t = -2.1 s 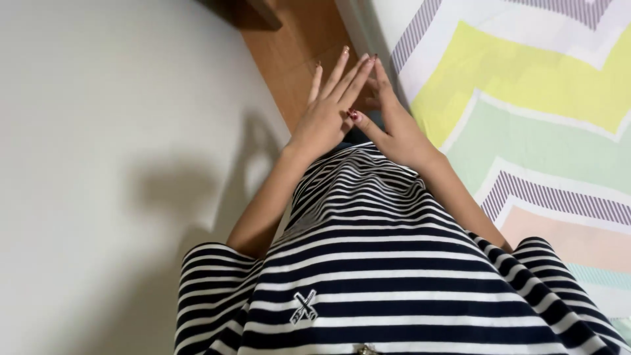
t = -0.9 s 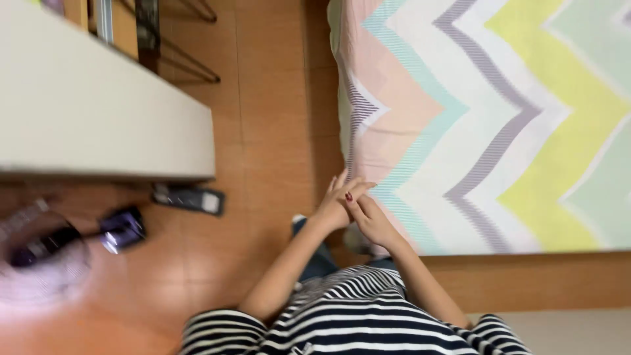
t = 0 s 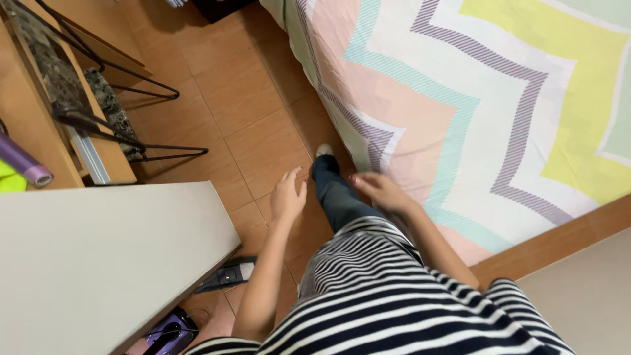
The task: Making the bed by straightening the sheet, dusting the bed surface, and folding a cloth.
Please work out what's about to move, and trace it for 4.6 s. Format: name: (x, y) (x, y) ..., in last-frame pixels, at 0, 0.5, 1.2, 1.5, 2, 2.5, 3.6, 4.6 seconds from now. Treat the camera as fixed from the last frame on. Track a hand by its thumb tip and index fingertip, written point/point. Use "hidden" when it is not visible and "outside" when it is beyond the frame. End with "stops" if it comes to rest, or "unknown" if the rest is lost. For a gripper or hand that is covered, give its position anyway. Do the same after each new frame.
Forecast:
pastel chevron bed sheet: (478, 108) (478, 108) (478, 108) outside outside outside (386, 15) outside
left hand: (305, 183)/(299, 167) (275, 31)/(272, 17) outside outside outside outside outside outside
right hand: (356, 182)/(352, 181) (341, 30)/(332, 41) outside outside outside outside (295, 2)/(301, 18) outside

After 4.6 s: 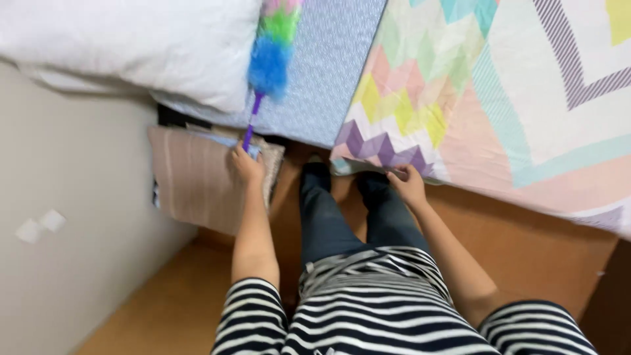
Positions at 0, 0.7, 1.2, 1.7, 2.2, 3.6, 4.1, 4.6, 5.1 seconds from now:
rainbow feather duster with purple handle: (279, 22) (339, 0) (434, 84) outside (561, 144) outside outside outside outside
pastel chevron bed sheet: (493, 99) (516, 108) stops
left hand: (260, 153)/(239, 142) (321, 176)/(321, 174) (361, 175)/(358, 138) (410, 165)/(395, 122) (404, 168)/(394, 127) (563, 193)/(555, 148) (583, 198)/(557, 159) (589, 199)/(564, 159) outside/(611, 182)
right hand: (389, 173)/(397, 165) (316, 170)/(316, 162) (413, 211)/(413, 208) (537, 300)/(524, 302) (493, 237)/(489, 239) outside outside outside outside

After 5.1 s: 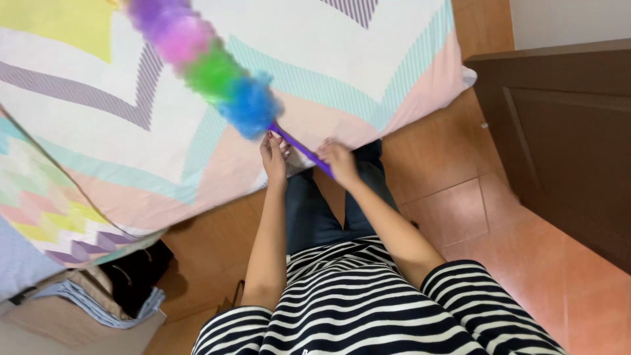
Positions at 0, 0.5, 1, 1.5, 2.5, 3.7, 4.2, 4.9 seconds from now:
rainbow feather duster with purple handle: (209, 71) (225, 75) (223, 78) (226, 91) (229, 88) (120, 136) (64, 193) (7, 167)
pastel chevron bed sheet: (197, 113) (263, 110) (284, 106) (286, 116) (306, 101) (67, 182) stops
left hand: (273, 139)/(269, 134) (292, 136)/(289, 138) (312, 138)/(287, 140) (309, 141)/(285, 143) (306, 146)/(298, 149) (169, 221)/(174, 211) (179, 279)/(185, 264) (220, 293)/(225, 276)
right hand: (330, 145)/(324, 145) (463, 86)/(446, 99) (483, 90)/(467, 106) (462, 59)/(459, 79) (479, 79)/(479, 77) (234, 210)/(234, 205) (156, 208)/(144, 200) (104, 186)/(95, 175)

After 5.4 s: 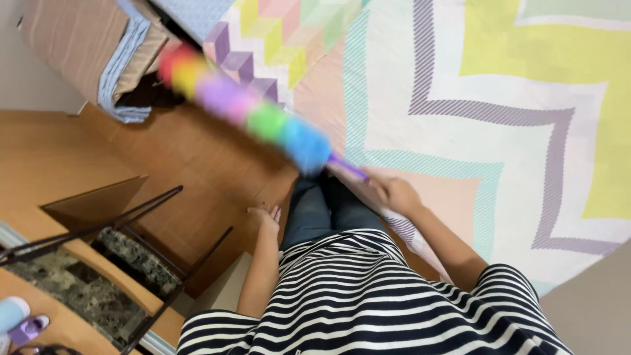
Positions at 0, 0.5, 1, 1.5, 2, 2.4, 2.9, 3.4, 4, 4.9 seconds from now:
rainbow feather duster with purple handle: (261, 118) (323, 17) (233, 26) (494, 163) (524, 129) (623, 172) (516, 82) outside (579, 285) outside
left hand: (246, 209)/(264, 202) (247, 158)/(264, 157) (218, 84)/(227, 88) (308, 93)/(307, 88) (325, 131)/(323, 122) (368, 165)/(363, 153) (398, 170)/(391, 148) (394, 182)/(388, 151) (376, 184)/(378, 153) (466, 276)/(458, 249)
right hand: (372, 187)/(364, 171) (361, 132)/(360, 116) (319, 149)/(321, 134) (398, 215)/(410, 209) (426, 196)/(440, 190) (526, 206)/(540, 200) (496, 192)/(503, 178) (535, 245)/(549, 246) (478, 292)/(484, 288) outside

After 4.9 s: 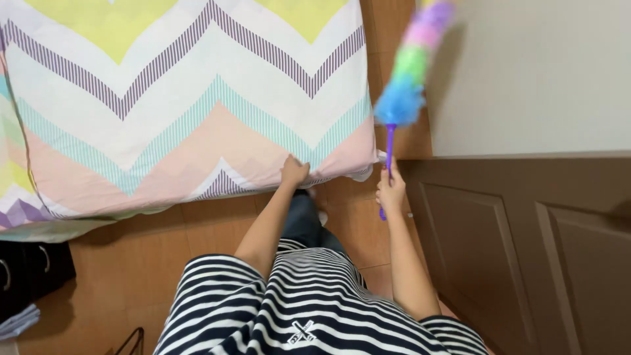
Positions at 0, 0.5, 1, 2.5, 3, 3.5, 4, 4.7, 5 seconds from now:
rainbow feather duster with purple handle: (410, 67) (358, 35) outside outside outside outside outside outside outside
left hand: (308, 163)/(287, 153) (325, 147)/(301, 138) (333, 137)/(307, 142) outside outside/(332, 7) outside outside outside outside
right hand: (385, 169)/(391, 157) (416, 109)/(414, 105) (380, 62)/(381, 62) outside outside outside outside outside outside

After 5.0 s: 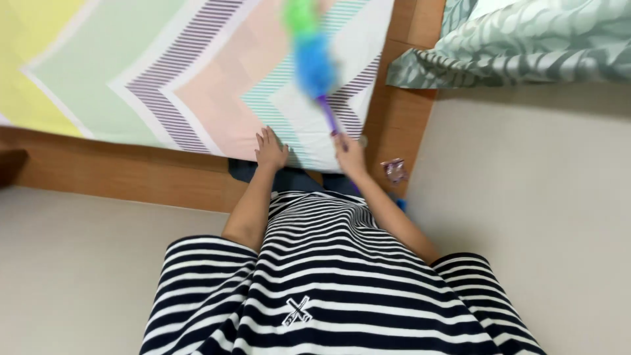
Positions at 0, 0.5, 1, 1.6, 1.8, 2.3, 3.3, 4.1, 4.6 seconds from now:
rainbow feather duster with purple handle: (306, 30) (417, 34) outside outside outside outside outside outside outside
left hand: (285, 146)/(265, 128) (326, 169)/(310, 153) (325, 167)/(312, 151) (357, 124)/(330, 120) (371, 80)/(343, 71) (380, 34)/(351, 24) outside outside outside
right hand: (335, 137)/(333, 142) (437, 131)/(435, 137) (341, 105)/(339, 100) outside/(503, 1) outside outside outside outside outside

